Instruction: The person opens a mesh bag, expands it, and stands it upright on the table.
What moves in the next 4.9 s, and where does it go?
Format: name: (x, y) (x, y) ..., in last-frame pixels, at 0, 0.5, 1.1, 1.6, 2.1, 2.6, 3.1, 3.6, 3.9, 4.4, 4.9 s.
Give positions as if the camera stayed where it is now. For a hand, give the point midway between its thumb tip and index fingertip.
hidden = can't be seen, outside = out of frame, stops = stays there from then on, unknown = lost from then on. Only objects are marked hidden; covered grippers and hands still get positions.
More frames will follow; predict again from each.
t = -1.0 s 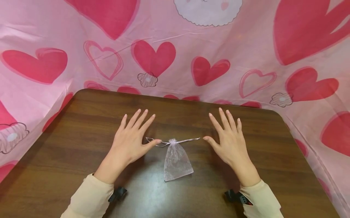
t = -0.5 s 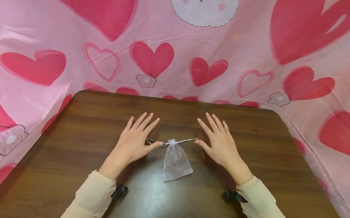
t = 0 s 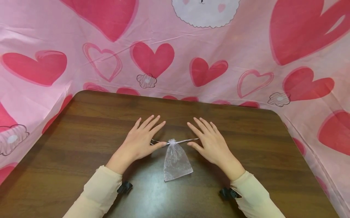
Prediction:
sheer mesh drawstring bag: (177, 161) (177, 161) (177, 161) (175, 163) (179, 165) (179, 159) (176, 151) stops
left hand: (165, 133) (169, 137) (171, 144) (169, 150) (172, 148) (176, 146) (176, 144) (179, 145) (177, 144) (174, 143) (174, 142)
right hand: (188, 135) (181, 137) (175, 144) (174, 149) (176, 149) (180, 146) (184, 144) (185, 144) (185, 144) (187, 143) (189, 143)

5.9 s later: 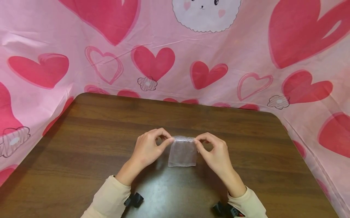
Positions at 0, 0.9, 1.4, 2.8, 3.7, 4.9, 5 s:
sheer mesh drawstring bag: (183, 152) (180, 152) (180, 154) (184, 148) (187, 145) (186, 131) (184, 129)

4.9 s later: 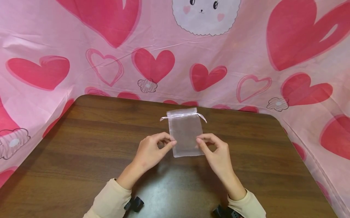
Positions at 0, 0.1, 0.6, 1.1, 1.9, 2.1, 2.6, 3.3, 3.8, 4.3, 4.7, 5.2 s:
sheer mesh drawstring bag: (185, 133) (183, 130) (189, 142) (187, 143) (180, 146) (182, 147) (184, 153) (183, 155) (186, 154) (184, 156) (183, 152) (181, 144)
left hand: (175, 143) (173, 141) (171, 139) (176, 144) (170, 139) (173, 142) (176, 147) (179, 148) (181, 146) (182, 153) (180, 149) (176, 141)
right hand: (197, 141) (195, 142) (198, 141) (196, 142) (198, 139) (198, 139) (196, 143) (190, 146) (190, 148) (187, 150) (192, 143) (191, 142)

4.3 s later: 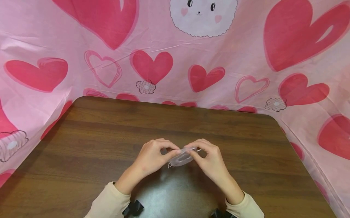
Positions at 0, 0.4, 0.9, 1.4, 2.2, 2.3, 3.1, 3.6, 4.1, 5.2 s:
sheer mesh drawstring bag: (183, 157) (182, 153) (180, 145) (177, 142) (179, 147) (182, 147) (180, 148) (183, 150) (184, 154) (182, 150)
left hand: (181, 154) (178, 150) (174, 143) (180, 150) (179, 154) (179, 153) (180, 151) (179, 150) (181, 152) (178, 148)
right hand: (186, 151) (190, 144) (190, 143) (184, 150) (186, 149) (186, 149) (183, 151) (187, 150) stops

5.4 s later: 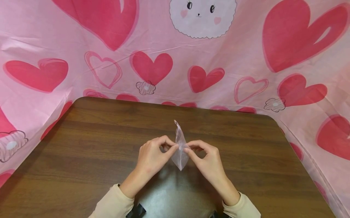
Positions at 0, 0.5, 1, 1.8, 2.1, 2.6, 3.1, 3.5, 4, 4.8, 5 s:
sheer mesh drawstring bag: (180, 149) (183, 154) (182, 152) (179, 146) (179, 146) (181, 154) (177, 155) (176, 154) (179, 152) (180, 158) (178, 157)

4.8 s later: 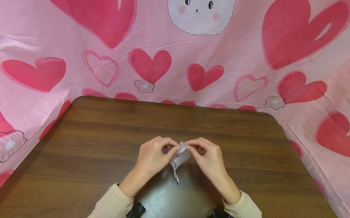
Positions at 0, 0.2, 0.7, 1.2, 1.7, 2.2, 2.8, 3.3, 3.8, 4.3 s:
left hand: (179, 149) (177, 148) (174, 143) (183, 150) (178, 148) (175, 146) (170, 145) (177, 147) (177, 149) (172, 144)
right hand: (186, 148) (184, 148) (188, 149) (187, 150) (183, 150) (183, 155) (183, 153) (187, 149) (182, 151) (185, 153)

